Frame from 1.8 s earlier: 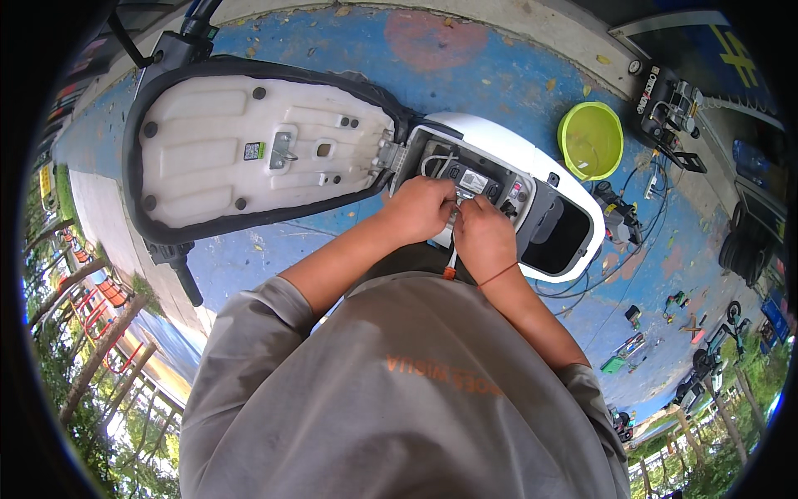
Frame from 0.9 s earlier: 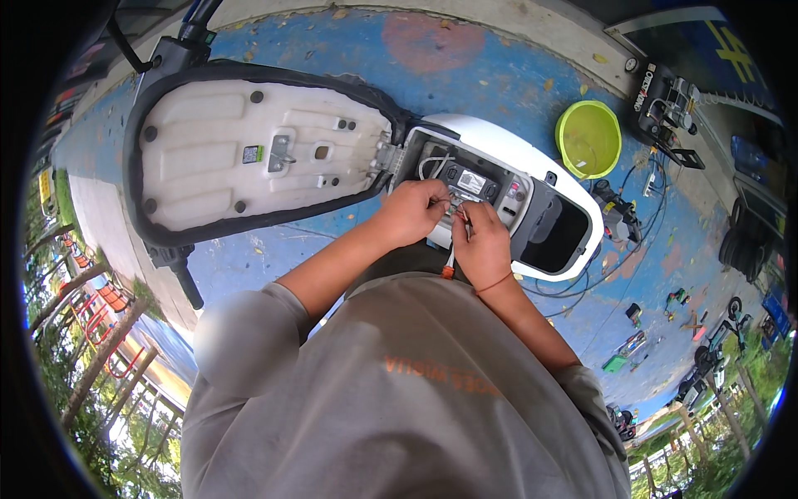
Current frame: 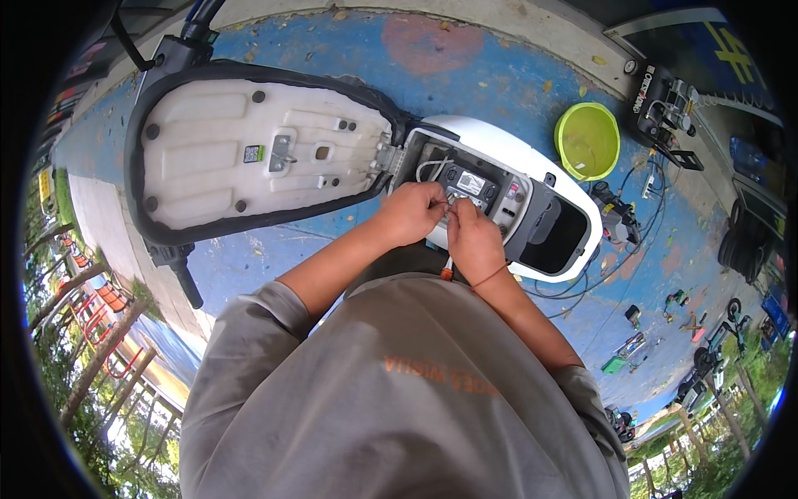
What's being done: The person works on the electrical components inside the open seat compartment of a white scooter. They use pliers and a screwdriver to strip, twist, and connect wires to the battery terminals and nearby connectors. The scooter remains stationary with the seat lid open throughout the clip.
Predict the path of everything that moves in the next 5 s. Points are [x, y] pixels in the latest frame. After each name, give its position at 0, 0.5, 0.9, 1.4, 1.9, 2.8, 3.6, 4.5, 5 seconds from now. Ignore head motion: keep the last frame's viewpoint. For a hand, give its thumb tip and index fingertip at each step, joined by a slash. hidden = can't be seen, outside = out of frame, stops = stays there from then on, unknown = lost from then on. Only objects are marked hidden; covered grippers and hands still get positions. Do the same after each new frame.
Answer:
white cable with orange plug: [450, 212] [455, 226] [444, 232] [443, 236] [440, 240] [441, 244] [441, 237] stops
left hand: [444, 208]/[441, 206] [443, 206]/[440, 204] [446, 212]/[442, 207] [450, 218]/[444, 211] [447, 222]/[450, 216] [453, 224]/[456, 216] [452, 222]/[452, 216] [450, 216]/[449, 222] [451, 217]/[454, 217]

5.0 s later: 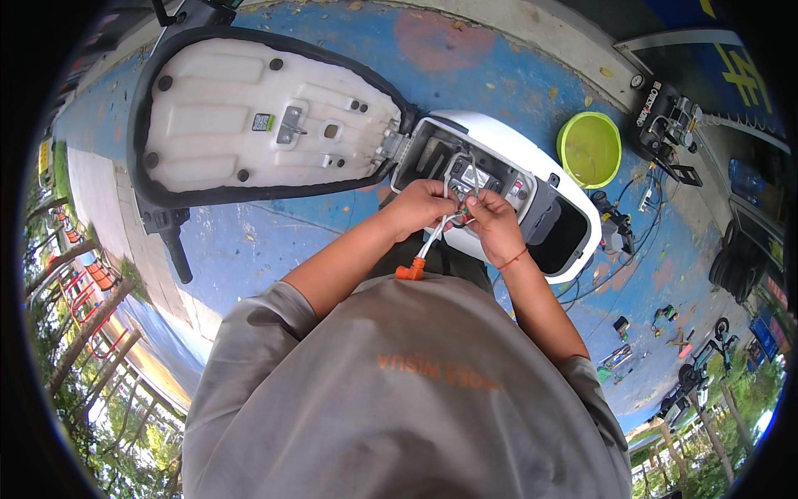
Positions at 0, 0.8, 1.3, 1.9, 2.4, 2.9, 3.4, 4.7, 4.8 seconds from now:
left hand: [457, 206]/[458, 206] [461, 209]/[461, 213] [453, 193]/[453, 195] [451, 204]/[453, 204] [449, 216]/[450, 226] [451, 214]/[450, 221] [449, 220]/[451, 227] stops
right hand: [470, 198]/[463, 200] [463, 199]/[459, 203] [455, 212]/[452, 210] [457, 212]/[455, 216] [461, 216]/[461, 215] [457, 213]/[460, 220] [459, 215]/[462, 221] [452, 214]/[447, 211] [449, 217]/[445, 216]

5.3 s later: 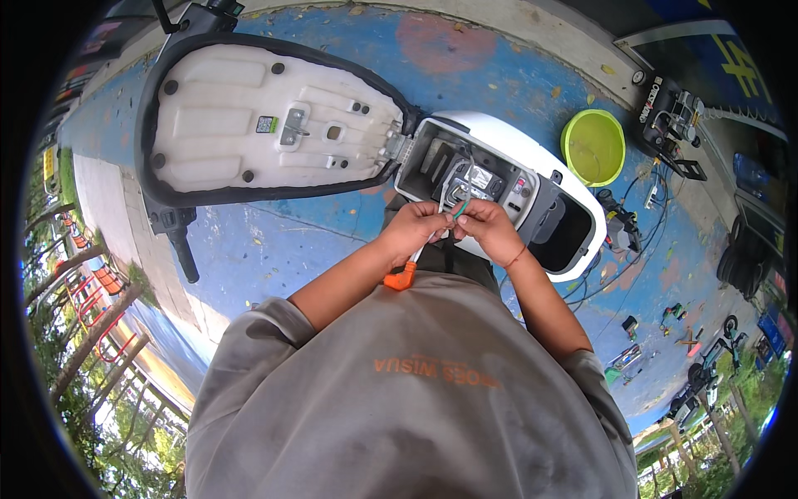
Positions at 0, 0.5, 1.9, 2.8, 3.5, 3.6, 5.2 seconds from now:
white cable with orange plug: [443, 208] [435, 225] [443, 222] [452, 215] [434, 214] [430, 215] [454, 184]
black electrical tape roll: hidden hidden [565, 208] [565, 208] [551, 203] [546, 209] [475, 230]
left hand: [452, 217]/[446, 227] [442, 218]/[446, 226] [444, 238]/[447, 238] [461, 224]/[463, 232] [439, 231]/[440, 239] [436, 232]/[436, 234] [472, 215]/[476, 202]
right hand: [457, 220]/[452, 215] [454, 226]/[450, 218] [448, 224]/[447, 228] [466, 221]/[466, 226] [543, 221]/[545, 206] [541, 222]/[544, 208] [480, 228]/[472, 219]

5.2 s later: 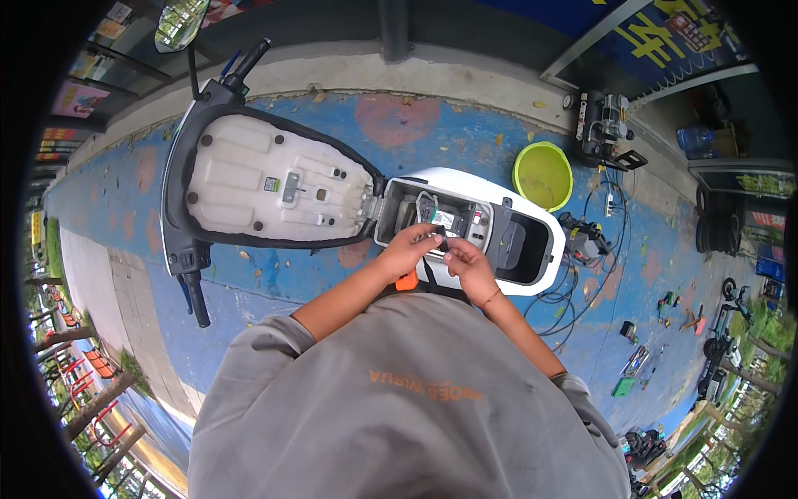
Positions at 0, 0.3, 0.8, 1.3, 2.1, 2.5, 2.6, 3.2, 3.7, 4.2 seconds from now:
white cable with orange plug: [420, 220] [415, 220] [414, 221] [415, 223] [416, 228] [417, 229] [417, 230] [418, 230] [417, 239] [412, 240]
left hand: [439, 240]/[442, 232] [437, 245]/[440, 230] [435, 245]/[432, 241] [431, 244]/[430, 242] [429, 253]/[431, 249] [427, 256]/[426, 254] [427, 256]/[425, 253] [428, 252]/[429, 252] [424, 248]/[423, 228] [418, 247]/[416, 232]
right hand: [449, 249]/[441, 245] [450, 249]/[449, 240] [445, 254]/[448, 245] [442, 255]/[444, 248] [451, 241]/[441, 253] [446, 242]/[437, 254] [445, 242]/[436, 254] [436, 257]/[437, 259] [436, 243]/[432, 248] [426, 247]/[426, 252]

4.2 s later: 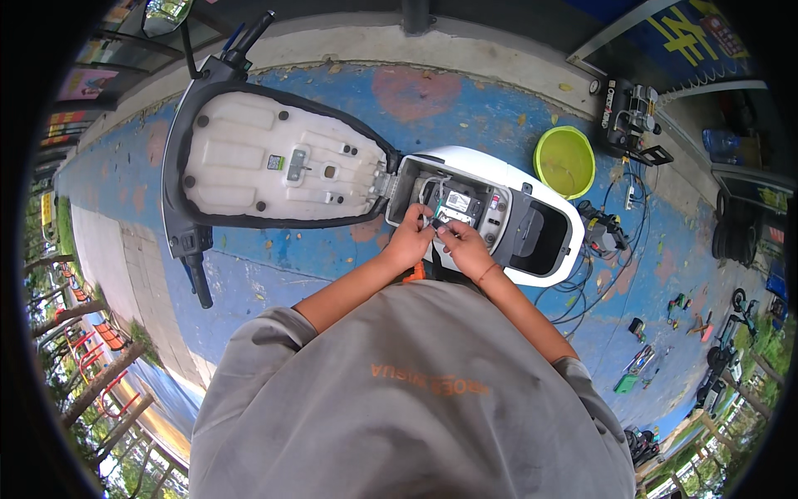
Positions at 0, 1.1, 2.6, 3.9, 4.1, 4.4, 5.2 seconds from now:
white cable with orange plug: [425, 222] [426, 222] [418, 241] [430, 241] [429, 240] [426, 245] [427, 232]
black electrical tape roll: [445, 233] [441, 231] [440, 222] [438, 210] [438, 212] [432, 217] [446, 231]
left hand: [431, 231]/[429, 214] [426, 218]/[433, 217] [429, 221]/[427, 223] [433, 228]/[435, 232] [436, 225]/[441, 224] [436, 229]/[440, 228] [435, 232]/[436, 235]
right hand: [439, 231]/[439, 236] [432, 229]/[435, 229] [440, 221]/[443, 231] [436, 214]/[444, 205] [448, 215]/[453, 203] [439, 235]/[442, 218] [441, 229]/[444, 220]

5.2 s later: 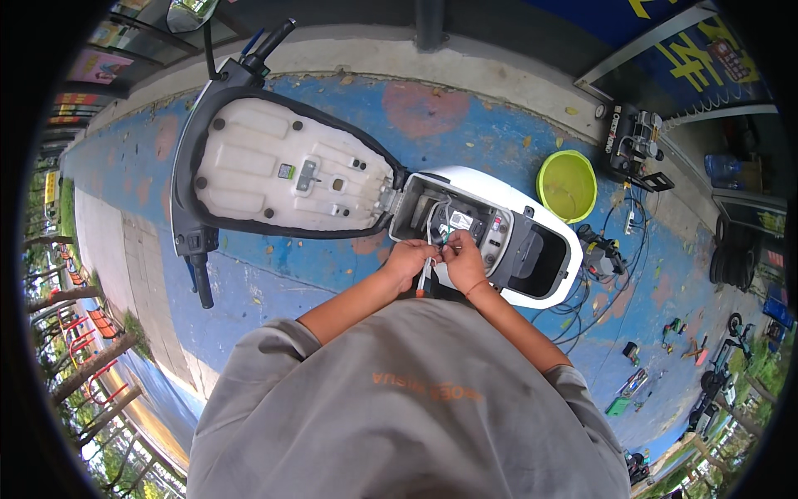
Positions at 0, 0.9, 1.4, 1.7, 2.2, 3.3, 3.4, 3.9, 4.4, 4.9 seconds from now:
white cable with orange plug: [429, 249] [429, 254] [425, 251] [425, 250] [430, 260] [427, 258] [428, 258] [414, 261] [418, 265] [425, 254]
black electrical tape roll: [448, 249] [451, 255] [438, 240] [435, 247] [447, 274] [438, 254] [439, 250] [433, 272] [436, 264] [433, 256]
left hand: [437, 250]/[438, 253] [436, 251]/[438, 250] [434, 253]/[431, 248] [437, 261]/[435, 254] [439, 264]/[445, 260] [435, 254]/[433, 239] [437, 254]/[437, 240] [420, 254]/[428, 248] [423, 257]/[425, 250] [436, 260]/[436, 252]
right hand: [443, 247]/[446, 239] [453, 252]/[455, 255] [435, 250]/[437, 233] [436, 257]/[438, 246] [446, 262]/[442, 273] [436, 251]/[436, 238] [435, 250]/[435, 245] [430, 269]/[430, 275] [438, 266]/[436, 261] [430, 256]/[436, 250]

